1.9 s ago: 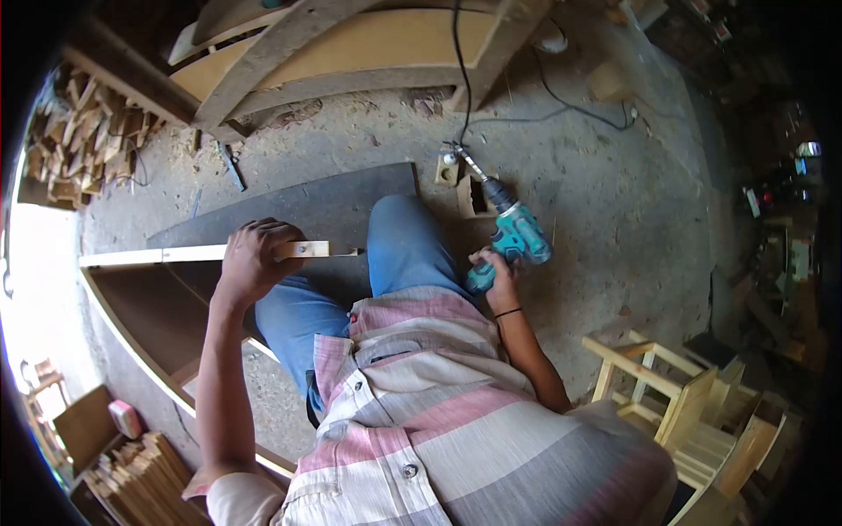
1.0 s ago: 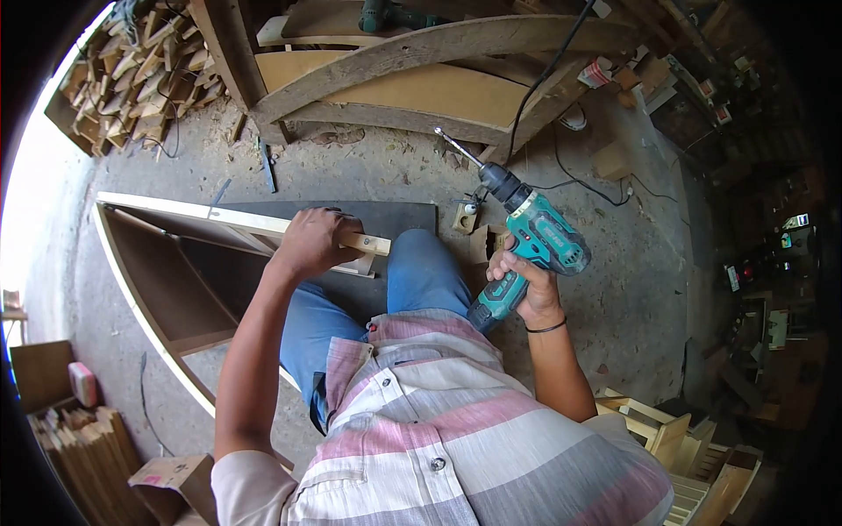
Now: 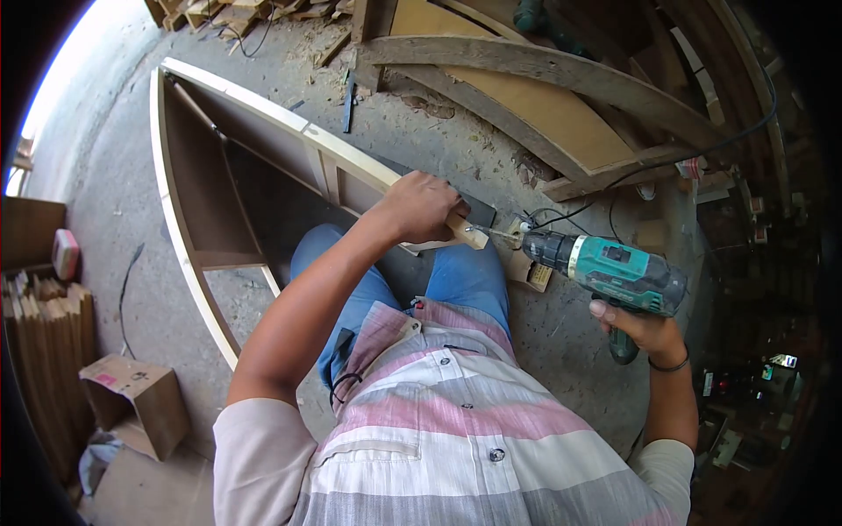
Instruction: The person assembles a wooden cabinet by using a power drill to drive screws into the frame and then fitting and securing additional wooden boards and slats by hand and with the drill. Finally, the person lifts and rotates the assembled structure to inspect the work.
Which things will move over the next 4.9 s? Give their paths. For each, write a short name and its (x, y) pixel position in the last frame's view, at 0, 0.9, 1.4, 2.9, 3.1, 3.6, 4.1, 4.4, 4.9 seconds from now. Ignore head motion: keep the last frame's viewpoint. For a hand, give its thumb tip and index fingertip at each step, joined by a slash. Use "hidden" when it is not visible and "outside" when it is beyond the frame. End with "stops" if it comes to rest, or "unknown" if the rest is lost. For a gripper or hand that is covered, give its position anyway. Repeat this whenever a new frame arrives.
teal cordless drill: (616, 271) (600, 240) (591, 228) (588, 221) (588, 226) (586, 226) (589, 218) (594, 228) (603, 230)
right hand: (594, 307)/(596, 284) (596, 288)/(591, 249) (592, 274)/(582, 232) (582, 275)/(575, 225) (581, 275)/(575, 229) (585, 276)/(574, 229) (582, 272)/(582, 233) (589, 280)/(586, 231) (604, 271)/(591, 237)

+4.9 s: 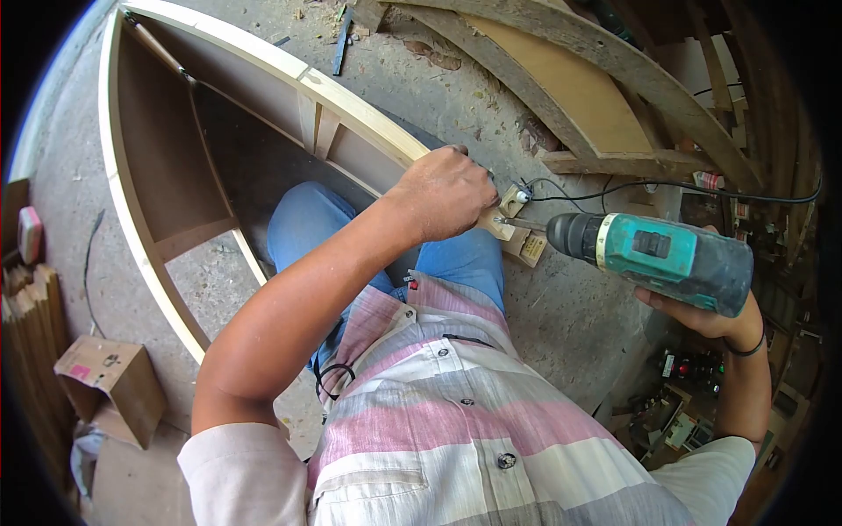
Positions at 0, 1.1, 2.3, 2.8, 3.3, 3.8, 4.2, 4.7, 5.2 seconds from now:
teal cordless drill: (659, 258) (661, 257) (666, 220) (660, 232) (661, 234) stops
wooden cabinet frame with plywood panels: (266, 99) (273, 93) (270, 157) (251, 118) (242, 111) (256, 107) stops
left hand: (468, 214)/(471, 202) (475, 204)/(467, 207) (465, 221)/(480, 201) (459, 231)/(522, 184) (465, 233)/(472, 206) (468, 227)/(483, 201) (467, 228)/(481, 203) (465, 227)/(481, 203) (464, 221)/(476, 205)
right hand: (650, 298)/(648, 264) (660, 296)/(649, 243) (649, 269)/(653, 246) (644, 282)/(648, 248) (645, 286)/(648, 243) (647, 290)/(649, 252) stops

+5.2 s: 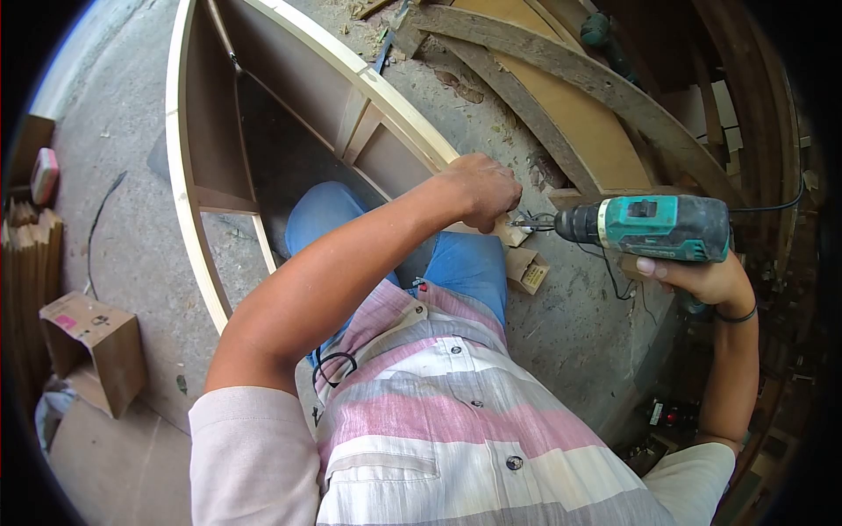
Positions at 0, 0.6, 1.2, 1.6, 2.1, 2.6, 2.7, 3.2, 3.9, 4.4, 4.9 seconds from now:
teal cordless drill: (653, 225) (652, 222) (655, 220) (657, 221) (652, 234) (651, 241) (652, 242) (658, 249) (659, 253) (652, 250) (642, 245)
left hand: (481, 222)/(492, 210) (486, 225)/(491, 208) (482, 226)/(489, 213) (485, 222)/(487, 211) (487, 218)/(487, 208) (491, 214)/(487, 206) stops
right hand: (641, 266)/(641, 242) (641, 264)/(641, 243) (645, 259)/(643, 238) (646, 260)/(645, 240) (642, 282)/(644, 238) (647, 280)/(644, 242) (648, 281)/(646, 244) (655, 278)/(651, 230) (653, 283)/(644, 232) (650, 278)/(646, 228) (639, 285)/(645, 235)

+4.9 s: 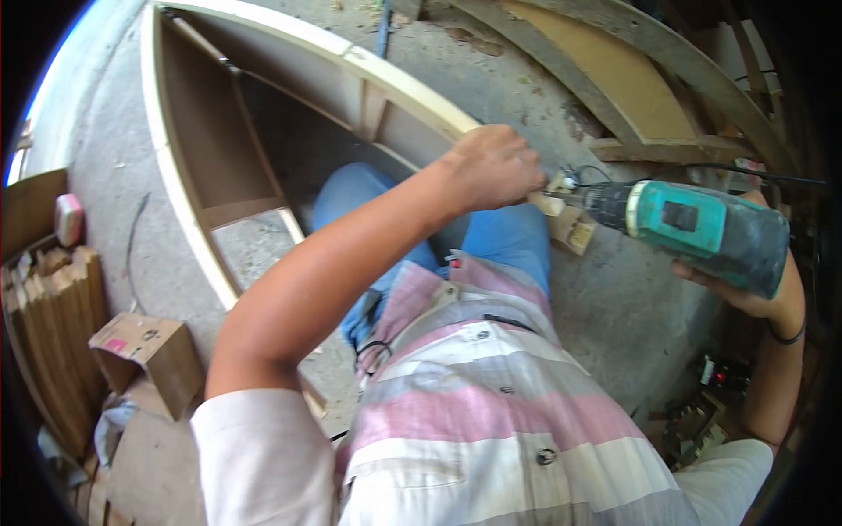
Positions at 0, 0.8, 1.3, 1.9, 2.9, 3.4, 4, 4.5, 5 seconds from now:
teal cordless drill: (691, 229) (693, 221) (696, 217) (706, 295) hidden hidden hidden hidden hidden
wooden cabinet frame with plywood panels: (320, 79) (313, 80) (312, 78) (295, 66) (334, 74) (306, 78) stops
left hand: (523, 185)/(521, 178) (517, 197)/(516, 180) (520, 202)/(521, 179) (524, 207)/(523, 180) (521, 239)/(542, 215) (388, 423)/(379, 403) (369, 469)/(355, 447) (375, 471)/(361, 447) (381, 470)/(372, 441)
right hand: (686, 276)/(695, 217) (679, 284)/(683, 227) (685, 283)/(688, 225) (679, 318)/(701, 297) (518, 291)/(528, 279) (518, 289)/(527, 276) (507, 308)/(513, 294) (506, 298)/(513, 284) (520, 284)/(528, 271)

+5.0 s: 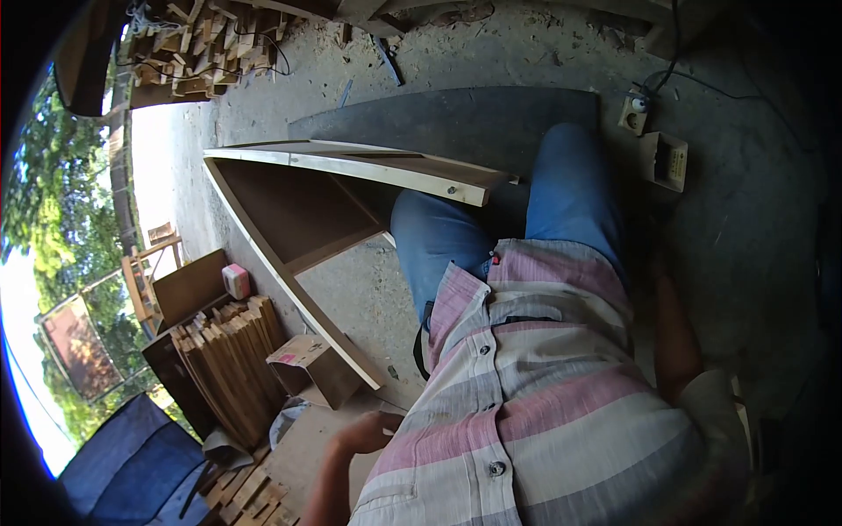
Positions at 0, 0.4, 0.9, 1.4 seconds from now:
left hand: (403, 438)/(410, 416) (413, 227)/(411, 176) (446, 201)/(449, 180) (451, 207)/(452, 189)
right hand: (645, 243)/(651, 225) (605, 199)/(613, 178) (463, 214)/(459, 174) (464, 204)/(466, 179)

